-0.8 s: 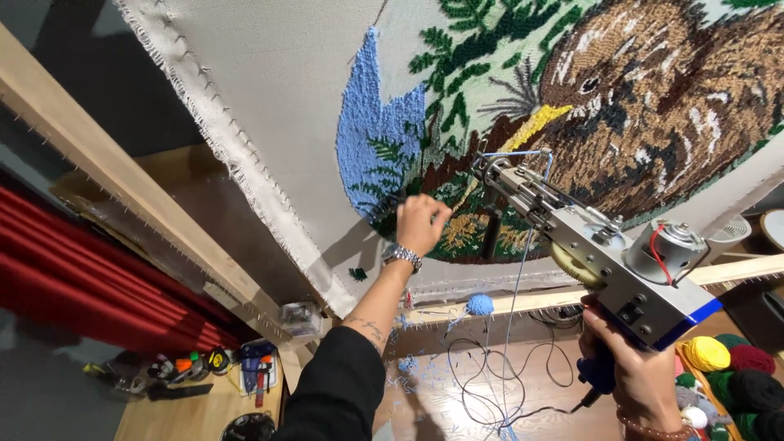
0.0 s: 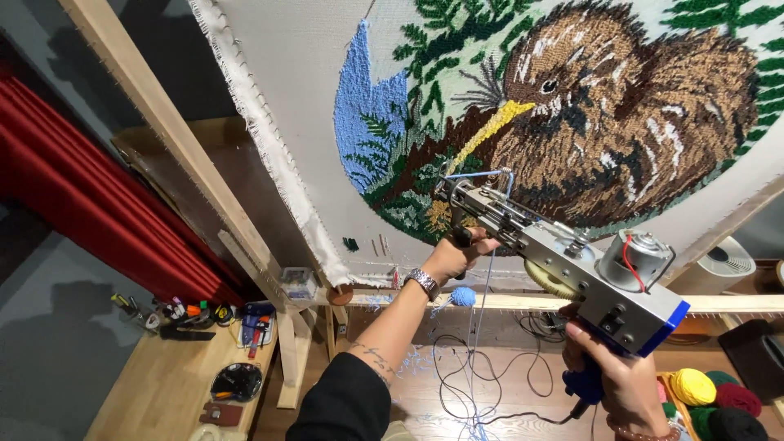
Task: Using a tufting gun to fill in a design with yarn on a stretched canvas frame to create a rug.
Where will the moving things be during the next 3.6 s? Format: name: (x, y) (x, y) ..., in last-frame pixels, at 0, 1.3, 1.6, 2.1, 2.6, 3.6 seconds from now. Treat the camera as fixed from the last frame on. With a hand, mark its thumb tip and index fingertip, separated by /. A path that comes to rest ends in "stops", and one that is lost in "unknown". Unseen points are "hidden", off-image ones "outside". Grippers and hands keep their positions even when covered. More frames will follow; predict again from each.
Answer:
silver and blue tufting gun: (573, 269) (485, 192) (473, 205) (455, 213) (471, 230) (450, 202)
left hand: (496, 243)/(483, 244) (442, 177)/(446, 182) (431, 188)/(429, 194) (409, 206)/(405, 212) (420, 225)/(423, 226) (424, 183)/(414, 192)
right hand: (568, 327)/(579, 325) (461, 222)/(466, 216) (451, 235)/(456, 226) (437, 250)/(440, 253) (472, 279)/(472, 274) (466, 247)/(481, 247)

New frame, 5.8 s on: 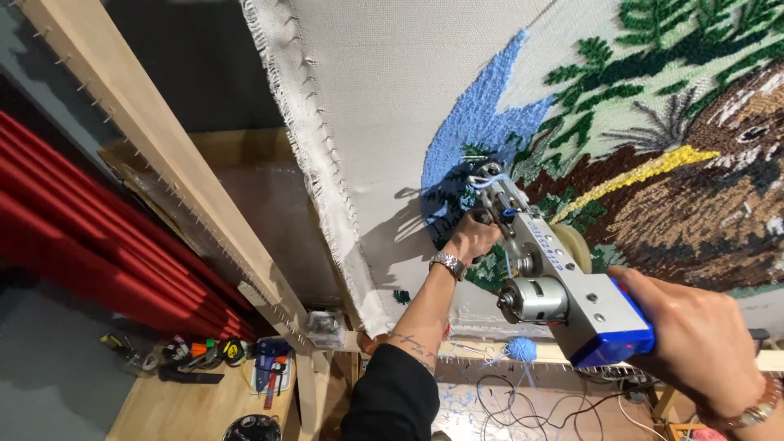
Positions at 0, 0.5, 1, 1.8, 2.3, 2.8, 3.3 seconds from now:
silver and blue tufting gun: (554, 272) (550, 271) (565, 313) (488, 349) (380, 347) (400, 330) (439, 342)
left hand: (479, 232)/(485, 234) (482, 235)/(483, 239) (478, 238)/(507, 243) (450, 321)/(446, 334) (345, 347)/(345, 360) (342, 341)/(343, 348) (384, 352)/(383, 344)
right hand: (617, 334)/(608, 284) (609, 330)/(605, 291) (631, 387)/(620, 329) (666, 349)/(576, 337) (477, 185)/(476, 195) (470, 232)/(475, 236) (549, 325)/(494, 334)

